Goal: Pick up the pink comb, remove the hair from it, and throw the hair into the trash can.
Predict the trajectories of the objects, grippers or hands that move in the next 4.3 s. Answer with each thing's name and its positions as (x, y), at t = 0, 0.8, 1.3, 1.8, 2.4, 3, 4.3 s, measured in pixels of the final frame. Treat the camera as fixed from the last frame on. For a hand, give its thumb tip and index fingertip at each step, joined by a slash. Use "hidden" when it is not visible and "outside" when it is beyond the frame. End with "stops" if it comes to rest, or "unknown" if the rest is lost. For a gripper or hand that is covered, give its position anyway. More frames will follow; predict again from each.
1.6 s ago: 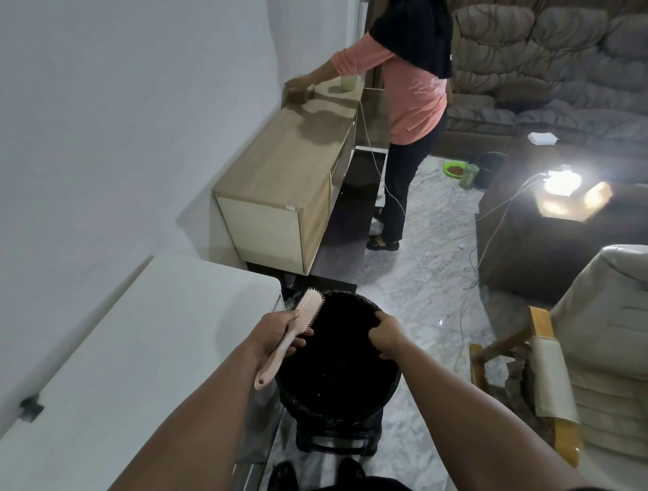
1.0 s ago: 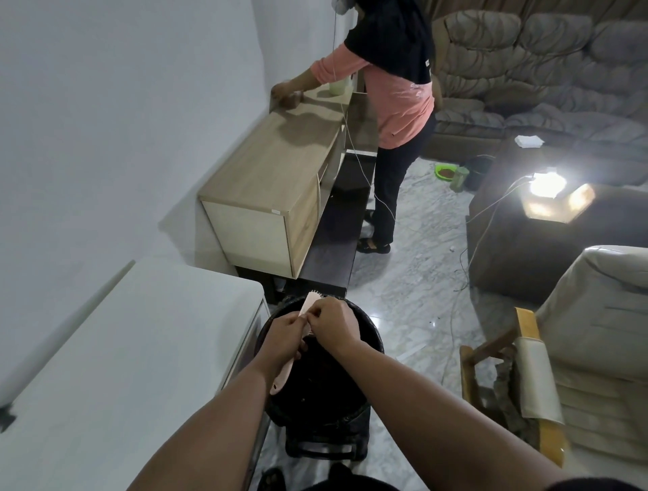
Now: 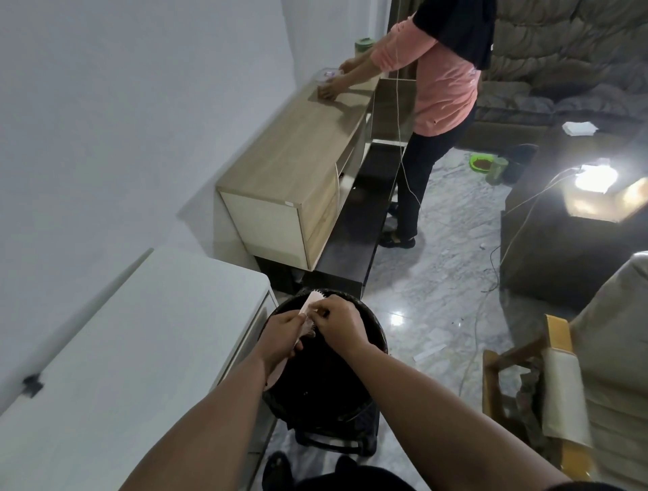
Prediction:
pink comb (hairbrush): (300, 332) (293, 339) (287, 353) (276, 351) (286, 357) (287, 352) (281, 359)
left hand: (301, 316)/(316, 323) (295, 316)/(308, 324) (287, 332)/(296, 336) (276, 332)/(286, 335) (287, 338)/(299, 356) (288, 336)/(298, 343) (287, 345)/(287, 363)
right hand: (311, 313)/(309, 310) (312, 307)/(316, 301) (365, 329)/(359, 334) (332, 336)/(333, 323) (346, 315)/(341, 323) (312, 311)/(313, 321) (335, 333)/(331, 332)

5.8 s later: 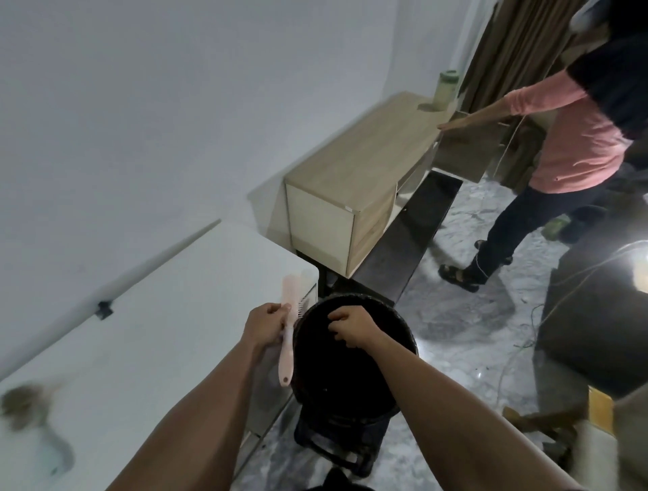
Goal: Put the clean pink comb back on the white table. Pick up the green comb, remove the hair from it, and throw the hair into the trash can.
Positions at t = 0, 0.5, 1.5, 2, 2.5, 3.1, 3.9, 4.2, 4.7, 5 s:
pink comb (hairbrush): (289, 326) (177, 339) (68, 368) (89, 365) (93, 374) stops
pale green comb (hairbrush): (40, 427) (40, 427) (40, 427) (40, 427) (40, 427) (49, 425) (195, 337) (274, 348) (330, 351) (335, 336)
left hand: (287, 307)/(290, 316) (181, 316)/(190, 322) (92, 384)/(92, 378) (115, 375)/(100, 377) (56, 392)/(56, 396) (28, 423)/(17, 419) (186, 295)/(197, 311) (283, 305)/(285, 328) (351, 318)/(347, 331) (352, 304)/(351, 325)
right hand: (336, 329)/(333, 329) (196, 290)/(206, 289) (70, 329)/(82, 322) (83, 339)/(94, 336) (79, 337)/(89, 327) (30, 392)/(34, 392) (205, 304)/(203, 302) (296, 322)/(295, 322) (359, 324)/(356, 325) (379, 333)/(379, 335)

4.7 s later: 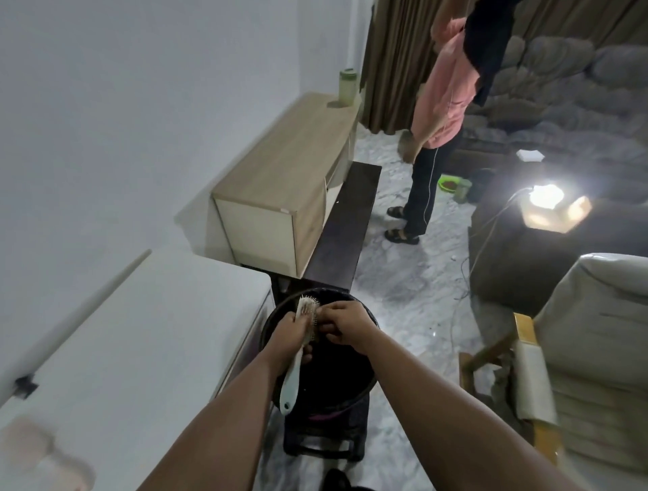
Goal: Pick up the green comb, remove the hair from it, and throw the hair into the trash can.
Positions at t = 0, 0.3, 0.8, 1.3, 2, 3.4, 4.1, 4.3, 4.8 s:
pale green comb (hairbrush): (299, 349) (301, 329) (262, 318) (287, 319) (290, 321) (284, 320) (291, 325) (285, 325) (295, 324)
left hand: (310, 312)/(310, 325) (308, 298)/(312, 318) (271, 284)/(278, 302) (296, 304)/(300, 315) (298, 302)/(306, 314) (291, 303)/(301, 306) (303, 301)/(311, 312) (292, 296)/(305, 310) (306, 302)/(309, 312)
right hand: (319, 315)/(316, 317) (340, 318)/(339, 319) (357, 343)/(356, 342) (305, 305)/(306, 312) (307, 302)/(308, 302) (359, 327)/(350, 331) (361, 328)/(354, 330) (352, 311)/(343, 308) (351, 324)/(347, 325)

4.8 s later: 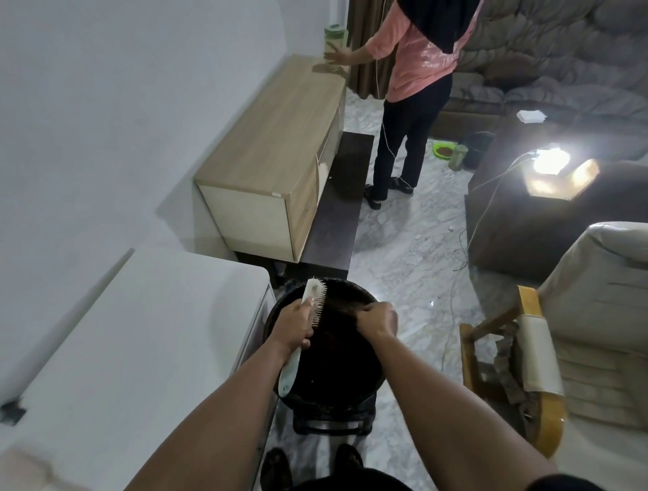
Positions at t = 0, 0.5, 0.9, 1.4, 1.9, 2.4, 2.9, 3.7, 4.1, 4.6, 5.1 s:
pale green comb (hairbrush): (303, 332) (293, 331) (298, 331) (303, 321) (283, 317) (305, 334) (295, 334) (321, 341) (316, 326) (302, 344) (309, 333)
left hand: (311, 300)/(315, 312) (296, 299)/(305, 309) (300, 300)/(309, 307) (305, 304)/(314, 301) (282, 288)/(292, 290) (309, 315)/(327, 308) (297, 310)/(313, 309) (319, 327)/(336, 320) (311, 319)/(327, 319) (296, 334)/(307, 340) (302, 324)/(316, 317)
right hand: (360, 319)/(356, 319) (350, 326)/(352, 307) (333, 328)/(328, 312) (313, 308)/(313, 312) (383, 329)/(381, 331) (317, 309)/(317, 308) (384, 323)/(378, 324) (365, 310)/(357, 311) (331, 317)/(326, 307) (373, 317)/(369, 319) (325, 315)/(324, 314)

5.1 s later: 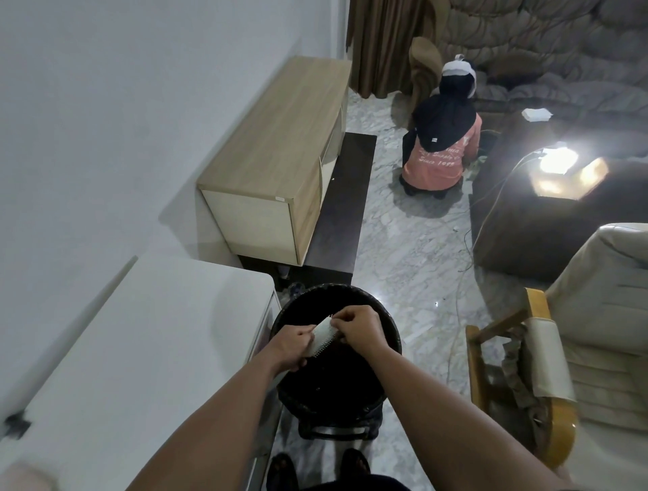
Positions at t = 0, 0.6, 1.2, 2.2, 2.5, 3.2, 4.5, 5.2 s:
pale green comb (hairbrush): (315, 342) (291, 337) (315, 335) (314, 353) (303, 359) (312, 367) (307, 339) (313, 335)
left hand: (308, 334)/(322, 326) (289, 314)/(297, 308) (322, 298)/(342, 315) (337, 307)/(341, 343) (330, 316)/(322, 353) (340, 328)/(324, 369) (304, 314)/(309, 315) (318, 311)/(334, 316)
right hand: (331, 324)/(330, 323) (389, 320)/(383, 325) (323, 324)/(321, 324) (347, 313)/(342, 323) (375, 314)/(368, 319) (365, 320)/(362, 326) (334, 315)/(333, 311) (322, 313)/(325, 306)

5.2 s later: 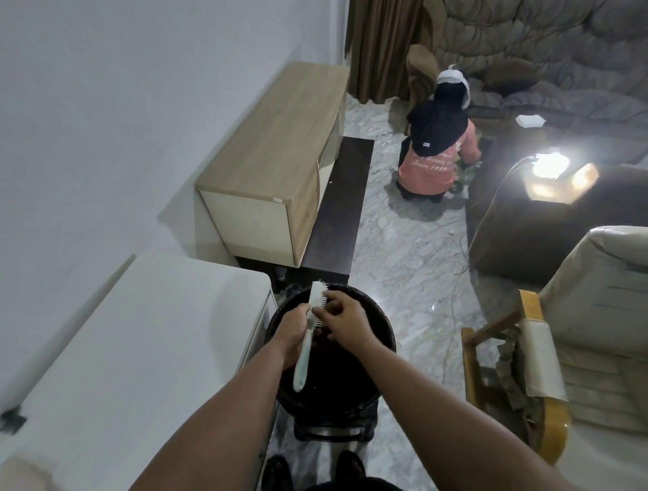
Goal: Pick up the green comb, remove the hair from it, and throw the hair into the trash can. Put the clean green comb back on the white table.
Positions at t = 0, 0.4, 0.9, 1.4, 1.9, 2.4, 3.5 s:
pale green comb (hairbrush): (309, 332) (301, 332) (316, 328) (310, 324) (310, 333) (293, 340) (86, 432)
left hand: (313, 308)/(329, 313) (301, 316)/(310, 307) (315, 313)/(330, 305) (308, 308)/(323, 302) (312, 319)/(331, 318) (295, 327)/(312, 323) (107, 445)/(89, 429)
right hand: (318, 310)/(321, 303) (365, 318)/(361, 333) (364, 316)/(357, 318) (335, 305)/(332, 306) (319, 301)/(328, 293) (361, 315)/(360, 326) (60, 379)/(58, 372)

